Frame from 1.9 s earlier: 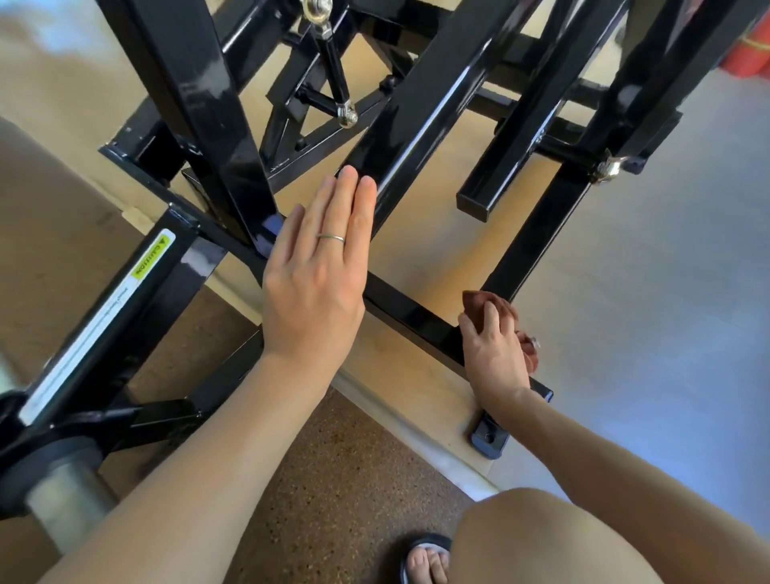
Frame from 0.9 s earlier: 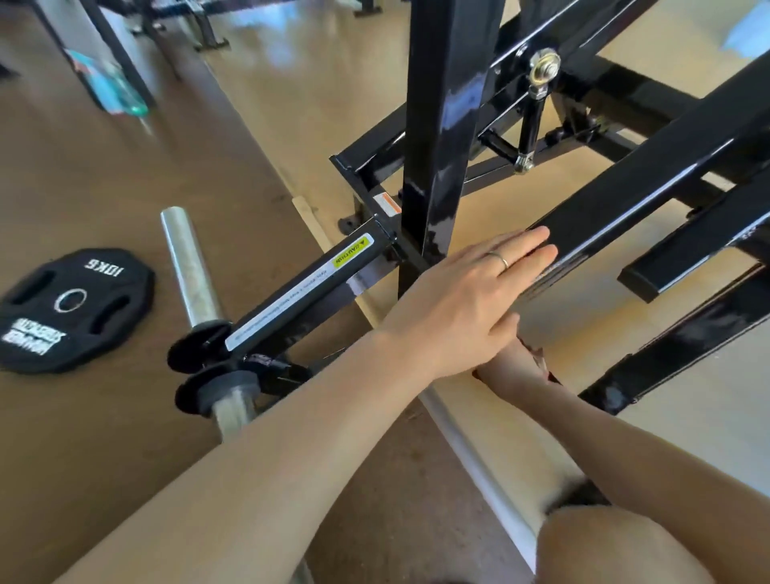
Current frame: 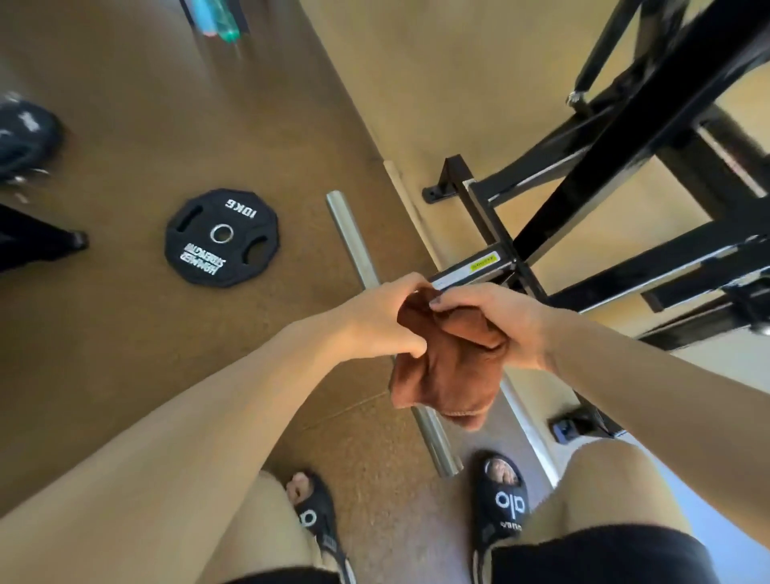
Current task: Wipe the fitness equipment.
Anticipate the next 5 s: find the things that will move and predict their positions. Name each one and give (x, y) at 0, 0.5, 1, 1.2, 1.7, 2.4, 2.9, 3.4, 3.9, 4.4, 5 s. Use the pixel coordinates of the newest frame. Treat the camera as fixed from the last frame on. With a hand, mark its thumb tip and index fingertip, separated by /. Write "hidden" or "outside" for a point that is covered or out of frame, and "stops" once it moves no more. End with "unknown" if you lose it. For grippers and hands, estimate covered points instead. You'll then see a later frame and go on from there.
brown cleaning cloth: (450, 359) (341, 283) outside outside hidden outside outside outside outside hidden hidden
left hand: (417, 344)/(438, 295) (287, 268)/(283, 247) outside outside unknown
right hand: (432, 306)/(422, 322) (315, 291)/(286, 255) (88, 48)/outside outside unknown

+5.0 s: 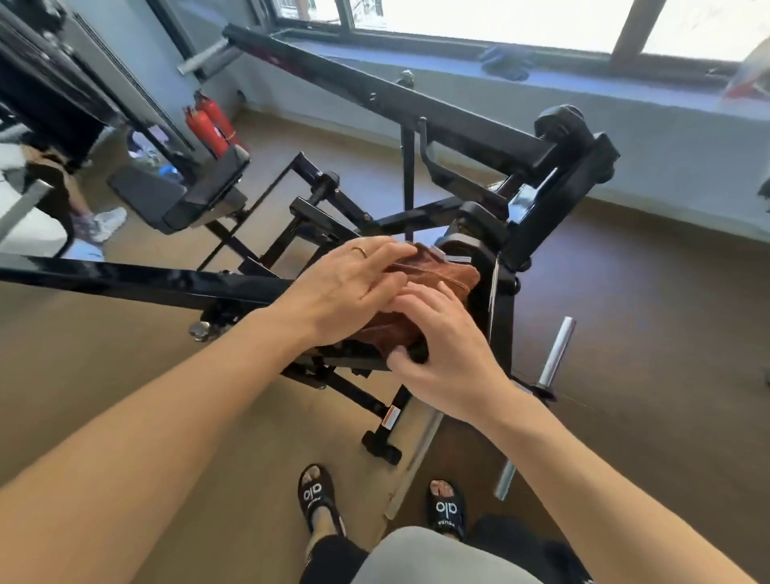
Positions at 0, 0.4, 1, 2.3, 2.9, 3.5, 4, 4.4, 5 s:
brown cleaning cloth: (409, 289) (396, 308) (394, 305) (336, 295) (397, 254) (418, 252) (399, 255) (441, 244) (359, 256)
left hand: (402, 271)/(413, 246) (419, 323)/(424, 273) (413, 335)/(419, 277) (327, 318)/(346, 290) (389, 272)/(399, 245) (399, 274)/(410, 251) (386, 268)/(395, 245) (414, 265)/(429, 250) (359, 271)/(362, 249)
right hand: (389, 339)/(379, 311) (443, 286)/(449, 278) (450, 285)/(443, 282) (386, 246)/(405, 240) (402, 257)/(418, 271) (396, 256)/(409, 267) (410, 254)/(413, 259) (405, 248)/(409, 260) (393, 252)/(399, 269)

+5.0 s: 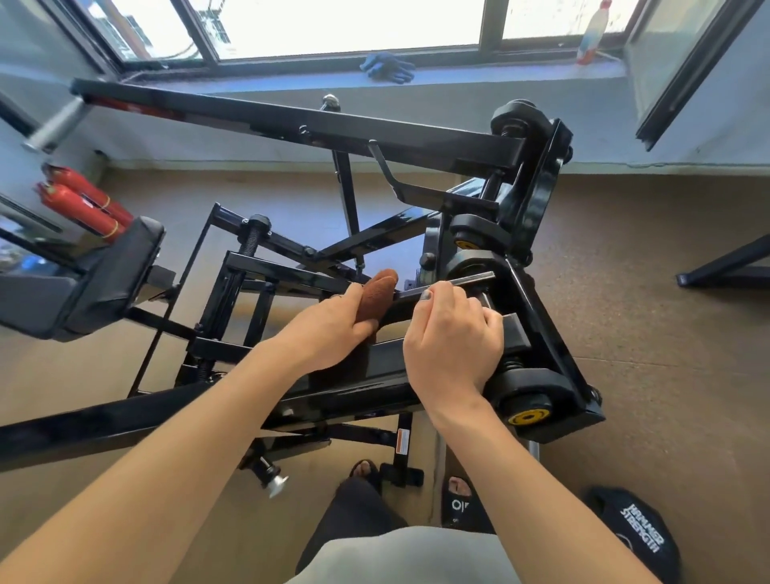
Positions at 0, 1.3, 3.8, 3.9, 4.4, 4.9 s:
brown cleaning cloth: (371, 303) (441, 273) hidden hidden (364, 327) (348, 373)
left hand: (379, 320)/(369, 294) (440, 305)/(458, 288) (422, 331)/(434, 324) (412, 318)/(434, 314) (368, 313)/(380, 307) (353, 419)/(347, 364)
right hand: (430, 292)/(430, 305) (452, 269)/(468, 280) (445, 275)/(467, 272) (442, 274)/(463, 271) (433, 270)/(434, 273) (456, 301)/(450, 277)

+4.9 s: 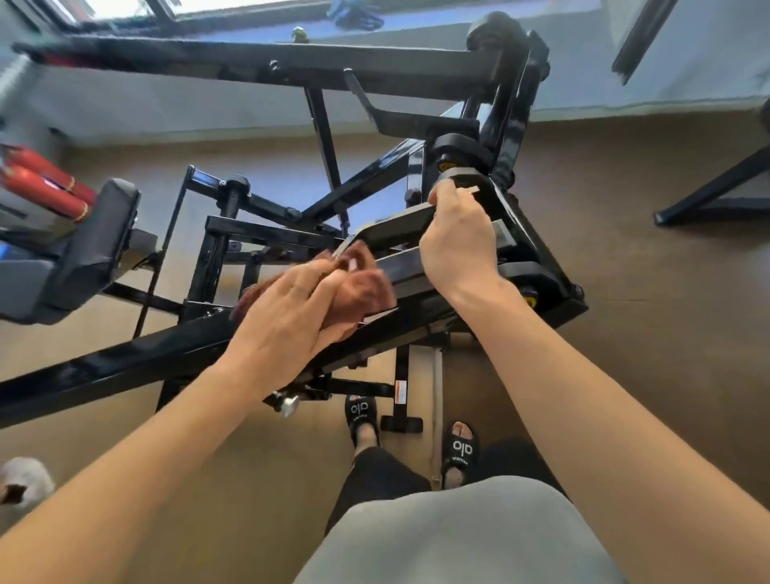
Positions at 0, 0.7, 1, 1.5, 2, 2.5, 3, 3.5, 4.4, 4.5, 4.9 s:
brown cleaning cloth: (343, 290) (219, 329) (286, 312) (200, 333) (136, 355) (134, 362) (85, 370) (47, 386) outside outside outside
left hand: (351, 329)/(342, 285) (224, 339)/(218, 312) (305, 312)/(297, 281) (217, 348)/(215, 309) (145, 365)/(141, 330) (144, 386)/(140, 325) (93, 394)/(90, 345) (53, 409)/(50, 363) outside outside outside
right hand: (443, 216)/(436, 195) (387, 227)/(396, 225) (326, 232)/(338, 243) (311, 234)/(331, 242) (313, 237)/(330, 245) (119, 281)/(141, 284) (107, 316)/(138, 343) (116, 315)/(149, 344) outside outside outside

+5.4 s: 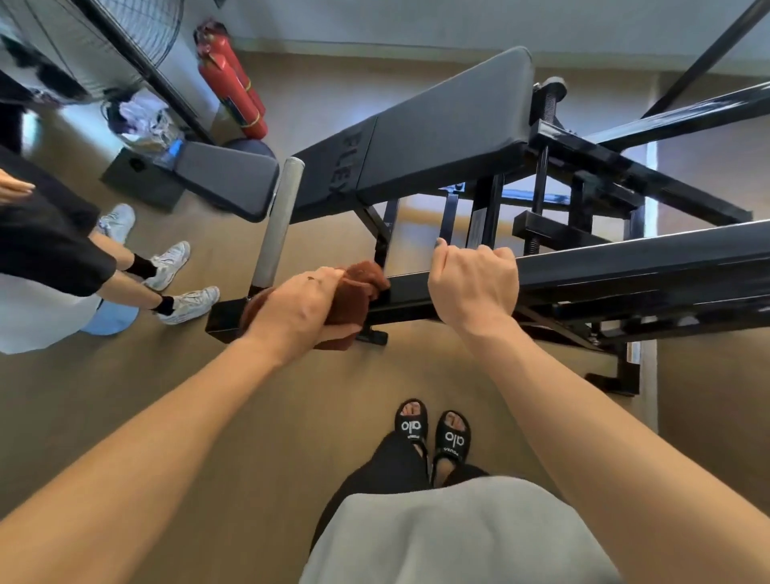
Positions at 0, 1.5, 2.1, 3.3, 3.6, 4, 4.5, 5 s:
brown cleaning cloth: (340, 303) (368, 304) (382, 302) (472, 400) (517, 415) (527, 387) (528, 318) (501, 280)
left hand: (358, 329)/(347, 278) (371, 330)/(375, 275) (388, 324)/(378, 277) (464, 413)/(475, 379) (547, 412)/(530, 375) (537, 363)/(529, 351) (480, 258)/(472, 246) (470, 259)/(480, 258)
right hand: (442, 241)/(450, 285) (549, 240)/(544, 261) (551, 243)/(539, 259) (511, 400)/(480, 371) (544, 405)/(539, 391) (552, 370)/(554, 366) (549, 309)/(554, 305) (489, 287)/(496, 271)

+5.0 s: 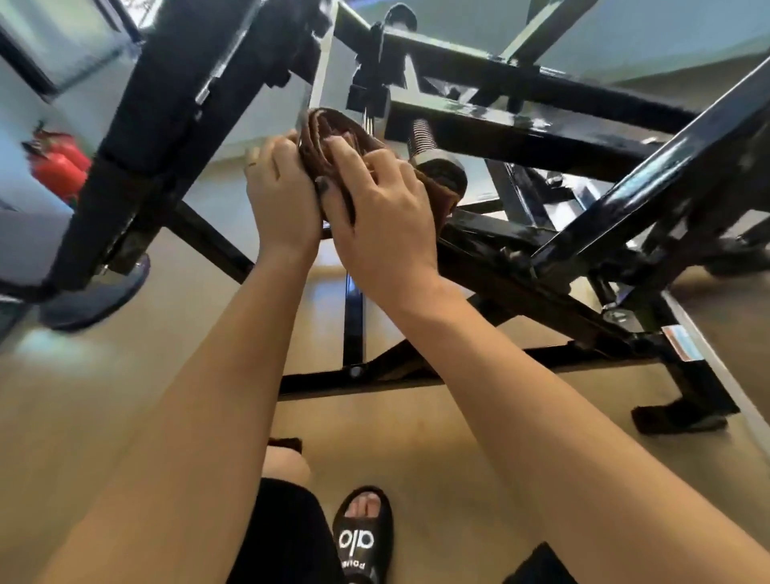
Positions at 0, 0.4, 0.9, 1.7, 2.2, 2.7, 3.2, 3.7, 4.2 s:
brown cleaning cloth: (355, 157) (352, 183) (347, 157) (381, 134) (437, 200) (483, 273) (499, 266) (507, 287) (576, 226)
left hand: (284, 145)/(314, 150) (283, 144)/(313, 146) (278, 150)/(307, 141) (311, 146)/(291, 126) (444, 82)/(451, 105) (483, 125)/(465, 160) (507, 143)/(475, 172) (498, 191)/(492, 176) (507, 251)/(487, 258)
right hand: (333, 178)/(339, 141) (323, 123)/(327, 122) (331, 141)/(344, 136) (374, 119)/(395, 125) (465, 109)/(463, 111) (502, 222)/(506, 225) (506, 230)/(517, 226) (519, 244)/(521, 221) (599, 197)/(606, 188)

